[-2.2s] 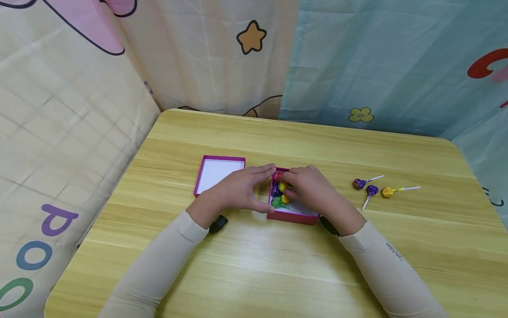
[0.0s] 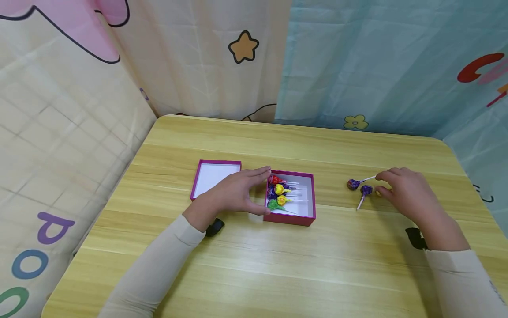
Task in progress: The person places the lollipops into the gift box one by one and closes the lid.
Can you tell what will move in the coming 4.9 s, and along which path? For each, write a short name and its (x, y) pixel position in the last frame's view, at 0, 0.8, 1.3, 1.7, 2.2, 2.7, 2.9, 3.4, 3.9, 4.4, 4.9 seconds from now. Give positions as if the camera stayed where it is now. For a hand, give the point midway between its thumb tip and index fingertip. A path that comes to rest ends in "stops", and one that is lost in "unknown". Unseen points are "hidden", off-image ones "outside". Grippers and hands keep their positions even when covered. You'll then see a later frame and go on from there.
yellow lollipop: (379, 192) (382, 191) (383, 191) (382, 191) (377, 188) (361, 184) (354, 185) (330, 182) (298, 185) (280, 191) (273, 196)
right hand: (377, 187) (382, 194) (381, 194) (382, 194) (376, 191) (360, 188) (352, 189) (327, 187) (295, 189) (276, 197) (269, 201)

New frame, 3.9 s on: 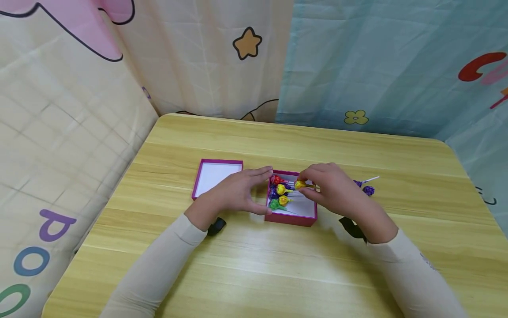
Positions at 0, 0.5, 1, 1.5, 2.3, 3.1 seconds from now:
yellow lollipop: (301, 185) (282, 191) (275, 196) (274, 196) (273, 198) (274, 203)
right hand: (297, 190) (278, 196) (271, 201) (270, 201) (273, 198) (311, 187)

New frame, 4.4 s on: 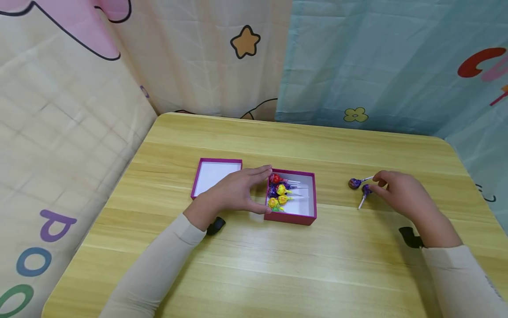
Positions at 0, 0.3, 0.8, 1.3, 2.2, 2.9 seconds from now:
purple lollipop: (366, 190) (367, 189) (368, 188) (370, 187) (361, 179) (330, 177)
right hand: (371, 187) (368, 190) (368, 186) (367, 188) (359, 183) (330, 181)

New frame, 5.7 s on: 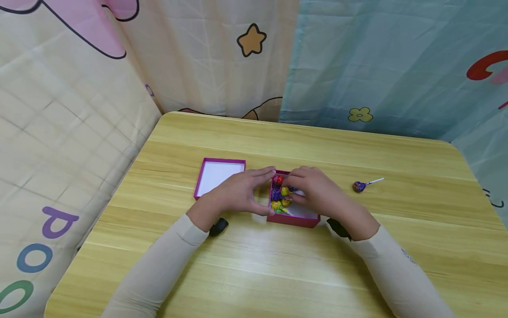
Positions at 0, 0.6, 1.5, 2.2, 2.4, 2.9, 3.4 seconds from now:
right hand: (284, 195) (340, 181) (358, 187) (358, 189) (358, 190) (356, 186) unknown

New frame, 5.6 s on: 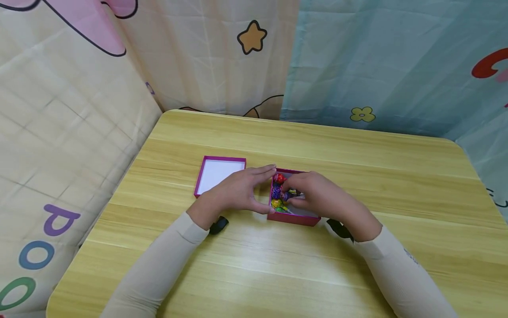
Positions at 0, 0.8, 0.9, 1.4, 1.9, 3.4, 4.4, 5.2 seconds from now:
purple and brown lollipop: (284, 195) (281, 201) (281, 201) (278, 203) stops
right hand: (283, 201) (279, 205) (279, 205) (276, 205) (279, 203) (340, 200) (303, 199) (233, 185)

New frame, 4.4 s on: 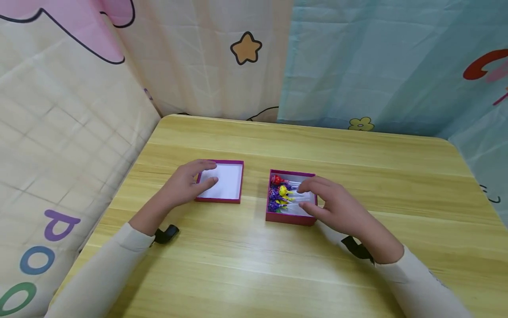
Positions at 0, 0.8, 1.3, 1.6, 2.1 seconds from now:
left hand: (214, 175) (198, 169) stops
right hand: (297, 201) (229, 188) (227, 185) (227, 182) unknown

